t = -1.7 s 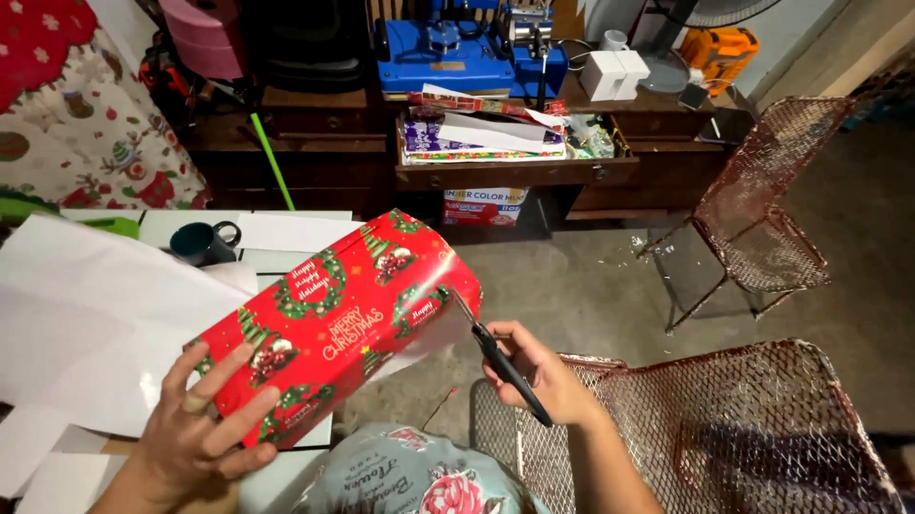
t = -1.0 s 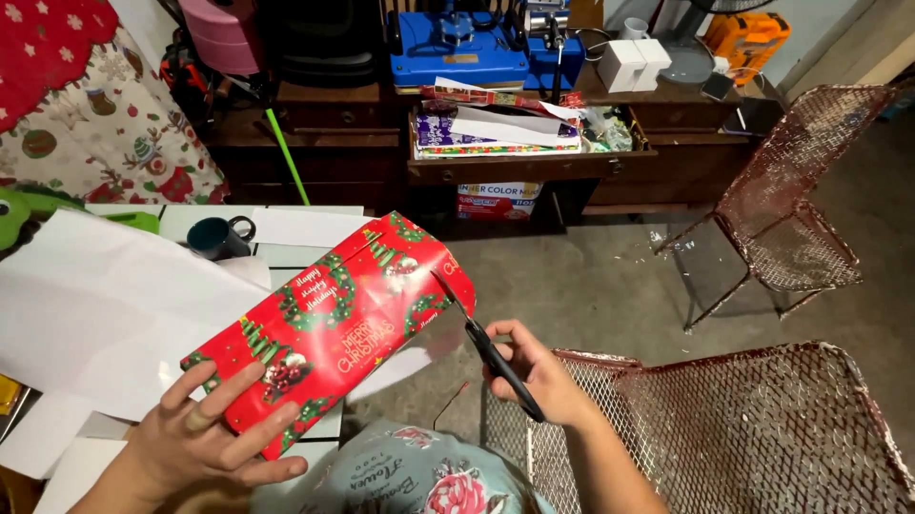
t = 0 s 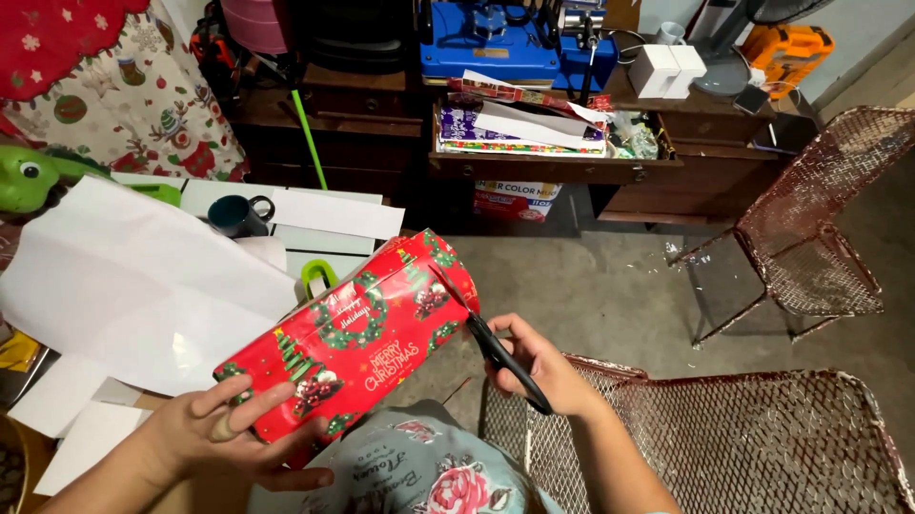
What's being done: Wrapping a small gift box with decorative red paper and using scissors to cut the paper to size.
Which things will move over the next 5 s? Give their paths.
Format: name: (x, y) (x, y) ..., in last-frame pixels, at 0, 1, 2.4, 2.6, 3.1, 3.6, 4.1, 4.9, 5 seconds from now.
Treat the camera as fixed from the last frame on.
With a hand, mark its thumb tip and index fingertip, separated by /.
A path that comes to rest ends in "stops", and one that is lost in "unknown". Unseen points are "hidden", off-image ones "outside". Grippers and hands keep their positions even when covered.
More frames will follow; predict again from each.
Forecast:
gift box in red Christmas wrapping paper: (347, 340) (351, 354) (224, 466) (223, 460) (262, 406) (276, 426) (274, 430) stops
black scissors: (489, 340) (483, 342) (344, 259) (331, 253) (335, 267) stops
left hand: (318, 473)/(335, 475) (326, 453)/(335, 487) outside/(216, 504) outside/(221, 513) (241, 440)/(261, 431) (294, 468)/(214, 435) (309, 466)/(236, 449) (286, 452)/(235, 456) (282, 455)/(232, 457)
right hand: (500, 378)/(480, 340) (488, 359)/(470, 343) (352, 271)/(350, 254) (348, 262)/(344, 240) (302, 468)/(272, 364) (294, 478)/(309, 386) (304, 438)/(303, 411) (270, 437)/(288, 400) (264, 438)/(284, 389)

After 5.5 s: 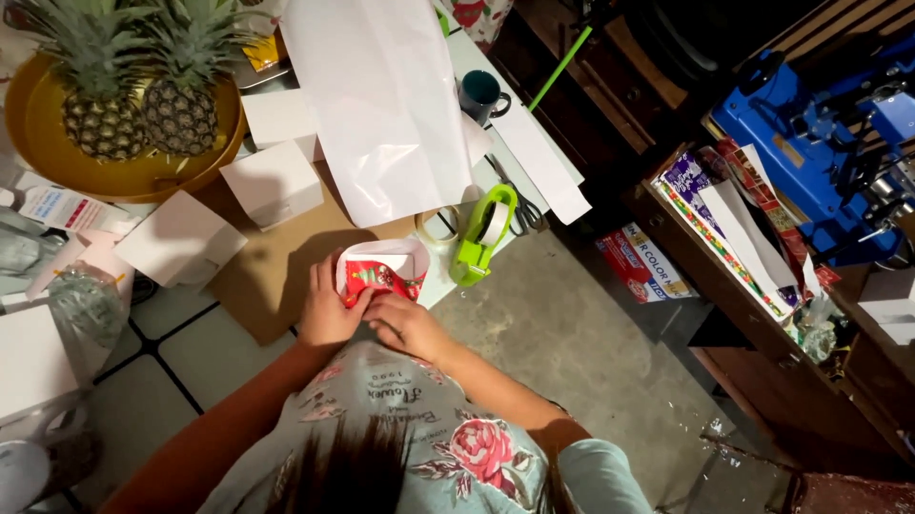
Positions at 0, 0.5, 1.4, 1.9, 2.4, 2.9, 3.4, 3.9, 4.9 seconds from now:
left hand: (367, 291)/(334, 248) (353, 316)/(339, 280) (357, 286)/(334, 283) (355, 280)/(334, 287) (349, 303)/(333, 305) (354, 305)/(341, 312) (346, 301)/(330, 313) (346, 248)/(325, 264) (378, 298)/(380, 284)
right hand: (367, 324)/(359, 319) (370, 322)/(364, 322) (363, 326)/(358, 318) (363, 327)/(353, 306) (365, 324)/(352, 297) (364, 315)/(349, 274) (364, 321)/(350, 271) (365, 324)/(349, 275) (404, 322)/(406, 310)

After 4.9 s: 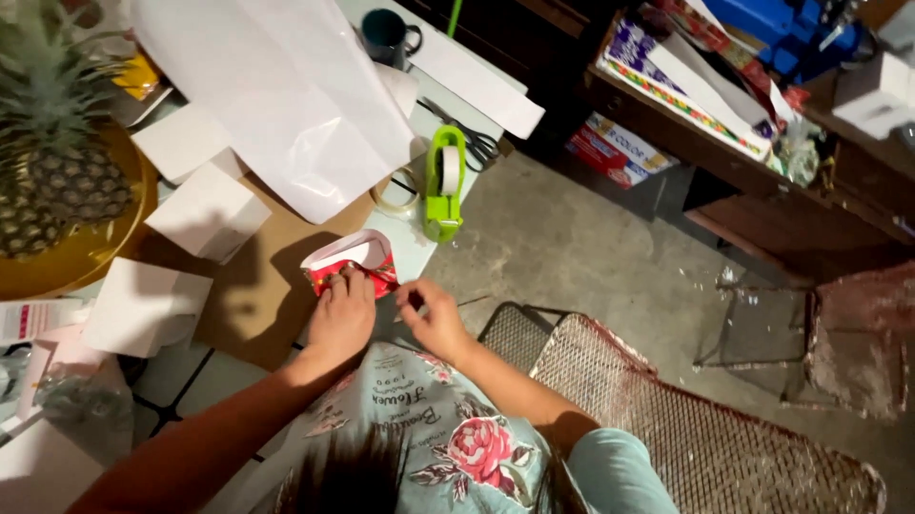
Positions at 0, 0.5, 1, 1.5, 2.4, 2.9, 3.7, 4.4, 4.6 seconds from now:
left hand: (361, 293)/(357, 278) (366, 289)/(377, 260) (369, 288)/(377, 257) (372, 283)/(379, 252) (371, 285)/(375, 263) (371, 292)/(370, 285) (353, 332)/(317, 267) (358, 326)/(322, 267) (356, 324)/(326, 266)
right hand: (396, 305)/(393, 293) (388, 286)/(394, 277) (392, 280)/(396, 275) (388, 266)/(391, 249) (390, 268)/(400, 246) (394, 231)/(394, 239) (366, 328)/(332, 287) (361, 324)/(338, 279) (362, 326)/(348, 280)

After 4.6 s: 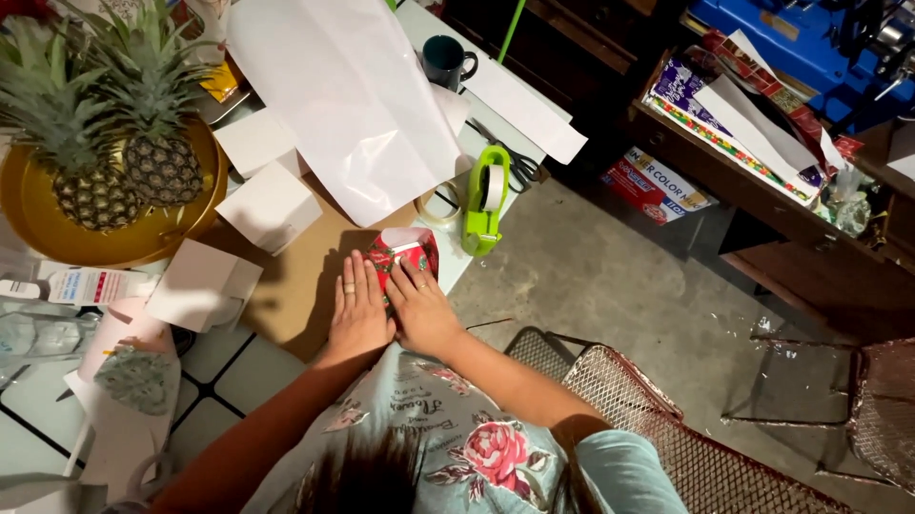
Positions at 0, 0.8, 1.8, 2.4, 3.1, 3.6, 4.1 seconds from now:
left hand: (389, 324)/(369, 265) (379, 304)/(378, 268) (394, 298)/(383, 259) (391, 300)/(379, 264) (382, 261)/(375, 250) (378, 255)/(376, 249) (418, 221)/(409, 222)
right hand: (396, 325)/(388, 279) (403, 317)/(386, 271) (407, 316)/(391, 268) (411, 300)/(396, 256) (404, 294)/(394, 257) stops

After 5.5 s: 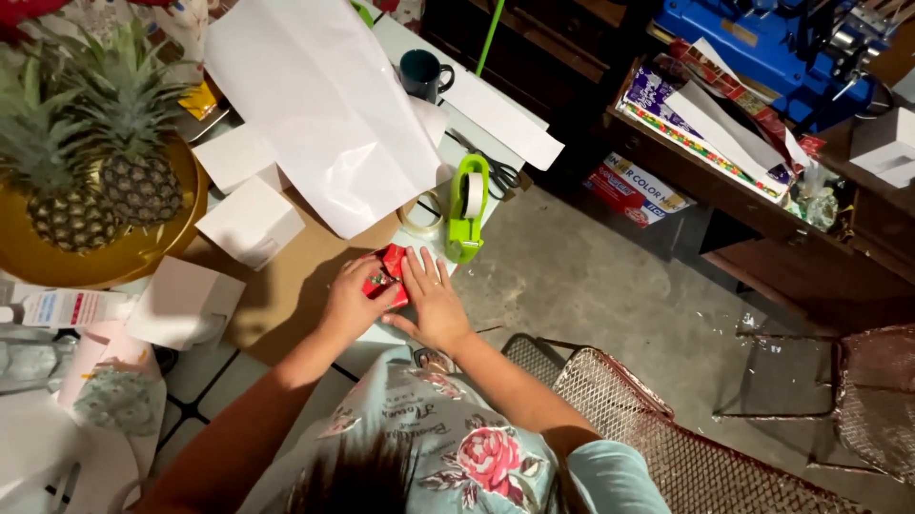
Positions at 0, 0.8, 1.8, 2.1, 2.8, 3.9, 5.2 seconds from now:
gift box in red Christmas wrapping paper: (389, 276) (383, 273) (379, 272) (380, 272) (380, 273) (377, 270) (370, 272)
left hand: (401, 288)/(387, 267) (381, 242)/(364, 233) (376, 236)/(366, 234) (362, 270)/(358, 235) (370, 262)/(359, 256) (359, 225)/(368, 226) (374, 252)/(363, 261)
right hand: (380, 326)/(401, 260) (382, 329)/(384, 270) (388, 315)/(385, 266) (388, 312)/(386, 268) (390, 318)/(382, 267) (388, 314)/(375, 265) (382, 322)/(373, 270)

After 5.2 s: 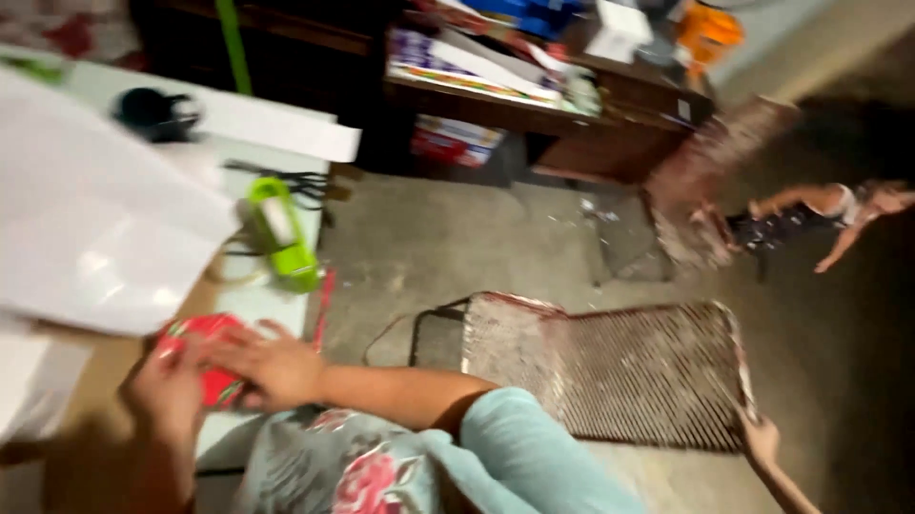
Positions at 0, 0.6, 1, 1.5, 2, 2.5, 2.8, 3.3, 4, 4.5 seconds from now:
gift box in red Christmas wrapping paper: (203, 360) (222, 366) (229, 356) (219, 355) (229, 360) (222, 367) (223, 373) (219, 372) (224, 368) (230, 366)
left hand: (196, 337)/(190, 352) (200, 342)/(188, 350) (216, 336)/(208, 340) (211, 330)/(206, 336) (207, 354)/(211, 329) (222, 376)/(212, 333) (231, 375)/(215, 337) (247, 394)/(219, 341) (247, 390)/(221, 365) (207, 352)/(202, 331)
right hand: (248, 401)/(204, 356) (198, 327)/(199, 326) (168, 331)/(172, 326) (232, 338)/(233, 306) (248, 350)/(234, 306) (245, 350)/(214, 324) (229, 358)/(212, 346) (231, 369)/(218, 365) (238, 382)/(222, 367) (241, 350)/(227, 320)

